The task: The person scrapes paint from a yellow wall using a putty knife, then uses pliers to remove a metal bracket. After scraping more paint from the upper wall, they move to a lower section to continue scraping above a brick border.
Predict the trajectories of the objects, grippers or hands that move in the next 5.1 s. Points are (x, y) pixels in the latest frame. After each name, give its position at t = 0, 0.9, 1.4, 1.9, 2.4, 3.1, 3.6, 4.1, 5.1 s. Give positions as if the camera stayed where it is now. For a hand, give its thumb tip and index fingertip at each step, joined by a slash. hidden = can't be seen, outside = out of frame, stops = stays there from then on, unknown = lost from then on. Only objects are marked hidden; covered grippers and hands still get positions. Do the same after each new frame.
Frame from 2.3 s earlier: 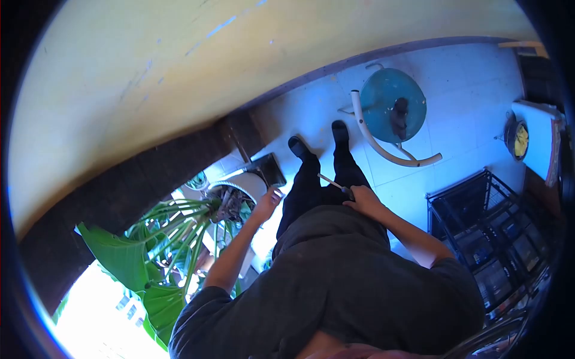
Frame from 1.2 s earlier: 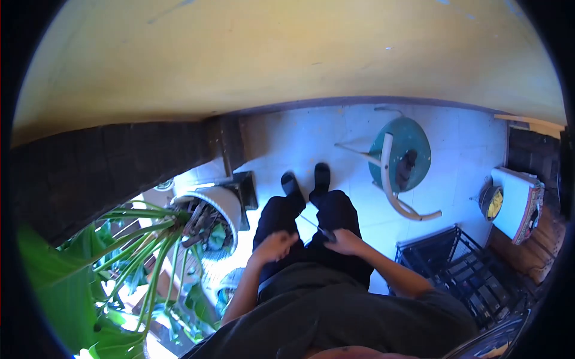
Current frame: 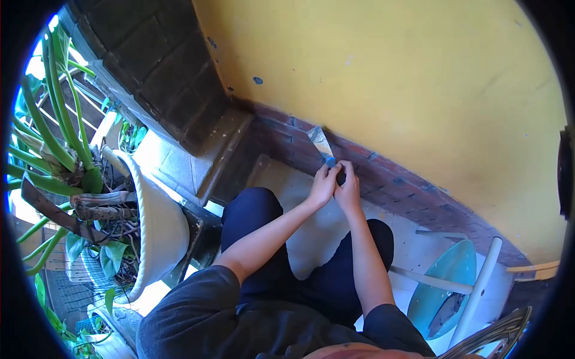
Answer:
putty knife with blue handle: (329, 159) (314, 146) (318, 118) (241, 100) (237, 88) (230, 71) (231, 53) (230, 50) (424, 113)
left hand: (335, 163)/(338, 168) (318, 153)/(321, 160) (309, 142)/(334, 146) (363, 226)/(368, 215) (358, 227)/(359, 215) (354, 216)/(349, 207) (163, 97)/(151, 96) (146, 60)/(99, 71) (146, 58)/(99, 67)
right hand: (332, 173)/(339, 163) (321, 184)/(325, 170) (327, 140)/(337, 134) (249, 110)/(255, 104) (244, 96)/(251, 93) (234, 79)/(242, 75) (237, 60)/(249, 60) (233, 57)/(243, 54) (420, 126)/(410, 137)

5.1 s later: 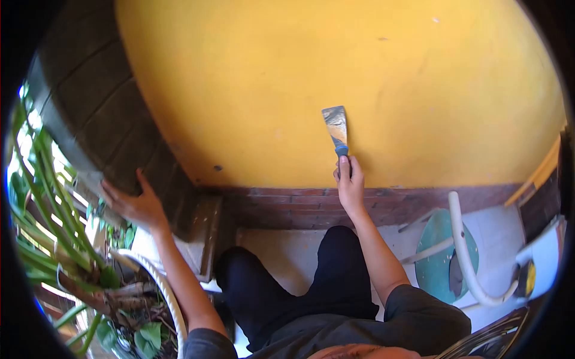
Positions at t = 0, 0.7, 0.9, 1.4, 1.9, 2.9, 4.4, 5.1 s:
putty knife with blue handle: (341, 146) (403, 83) (430, 73) (430, 76) (436, 58) (439, 69) (411, 151) (422, 132)
right hand: (341, 156)/(338, 167) (407, 96)/(394, 110) (433, 82)/(416, 94) (432, 83)/(417, 98) (437, 66)/(424, 83) (442, 76)/(429, 94) (414, 160)/(400, 172) (424, 140)/(410, 155)

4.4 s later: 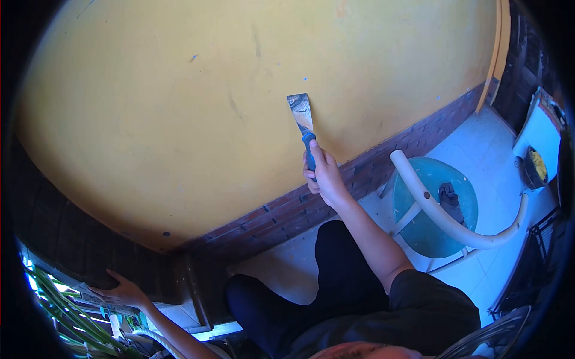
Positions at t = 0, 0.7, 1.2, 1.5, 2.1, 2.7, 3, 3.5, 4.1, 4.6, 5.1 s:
putty knife with blue handle: (307, 134) (307, 107) (279, 119) (228, 90) (229, 153) (272, 256) (288, 262) (275, 265) (270, 260) (310, 203) (330, 175)
left hand: (105, 270)/(89, 286) (104, 269)/(89, 286) (103, 270)/(88, 287) (104, 269)/(87, 286) (104, 272)/(87, 288) (106, 268)/(89, 287) (107, 265)/(89, 285) (109, 262)/(91, 284) (242, 244)/(239, 239) (195, 158)/(176, 134) (207, 140)/(182, 115)
right hand: (315, 141)/(308, 161) (313, 115)/(307, 138) (282, 126)/(286, 150) (233, 99)/(248, 123) (234, 160)/(248, 178) (277, 258)/(279, 256) (293, 265)/(295, 261) (278, 266)/(283, 265) (270, 262)/(275, 261) (308, 209)/(305, 210) (329, 178)/(318, 183)

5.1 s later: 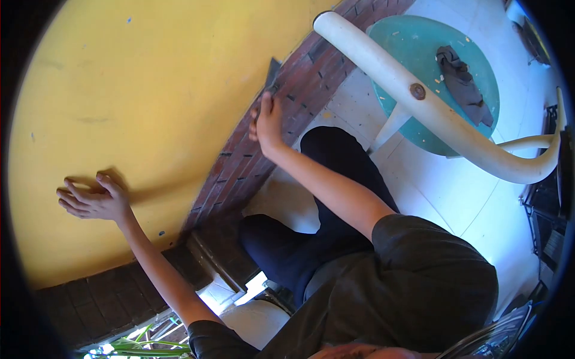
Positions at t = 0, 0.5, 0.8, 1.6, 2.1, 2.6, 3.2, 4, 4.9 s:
putty knife with blue handle: (269, 87) (263, 102) (267, 98) (270, 89) (275, 81) (268, 99) (266, 99) (275, 103) (266, 105)
left hand: (98, 170)/(66, 178) (100, 171)/(69, 177) (98, 170)/(69, 177) (100, 165)/(70, 176) (100, 168)/(72, 180) (101, 166)/(71, 177) (100, 168)/(72, 177) (204, 137)/(172, 141) (261, 122)/(280, 124)
right hand: (267, 92)/(260, 103) (261, 106)/(255, 116) (269, 99)/(262, 109) (269, 91)/(262, 100) (275, 87)/(268, 95) (268, 103)/(261, 109) (266, 102)/(260, 109) (274, 104)/(285, 124) (263, 112)/(266, 127)

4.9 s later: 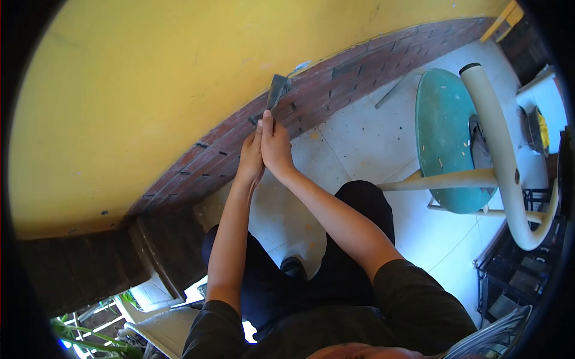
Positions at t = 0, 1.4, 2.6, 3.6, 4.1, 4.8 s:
putty knife with blue handle: (270, 106) (274, 105) (287, 91) (289, 91) (292, 91) (284, 95)
left hand: (258, 123)/(277, 133) (266, 124)/(282, 126) (277, 108)/(292, 112) (277, 107)/(290, 110) (281, 108)/(293, 113) (274, 115)/(291, 116)
right hand: (267, 113)/(261, 131) (273, 110)/(267, 129) (287, 93)/(276, 115) (288, 93)/(274, 113) (291, 94)/(275, 114) (281, 103)/(278, 119)

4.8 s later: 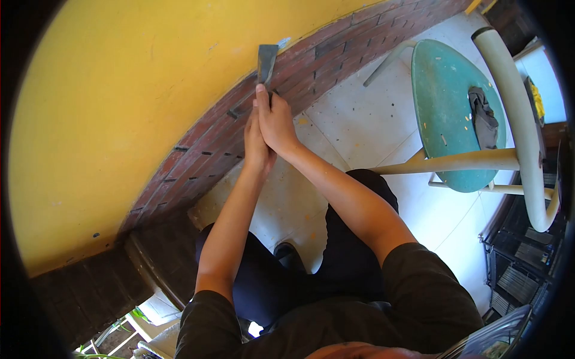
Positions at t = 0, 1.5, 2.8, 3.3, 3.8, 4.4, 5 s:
putty knife with blue handle: (263, 82) (269, 76) (282, 70) (268, 76) (264, 90) stops
left hand: (255, 105)/(273, 103) (254, 100)/(273, 102) (269, 95)/(284, 99) (257, 104)/(271, 101) (254, 115)/(269, 117) (251, 114)/(270, 114) (251, 112)/(263, 106)
right hand: (261, 91)/(260, 108) (266, 81)/(258, 103) (279, 74)/(268, 98) (264, 83)/(261, 105) (257, 98)/(257, 117) (253, 99)/(258, 125) (257, 98)/(256, 123)

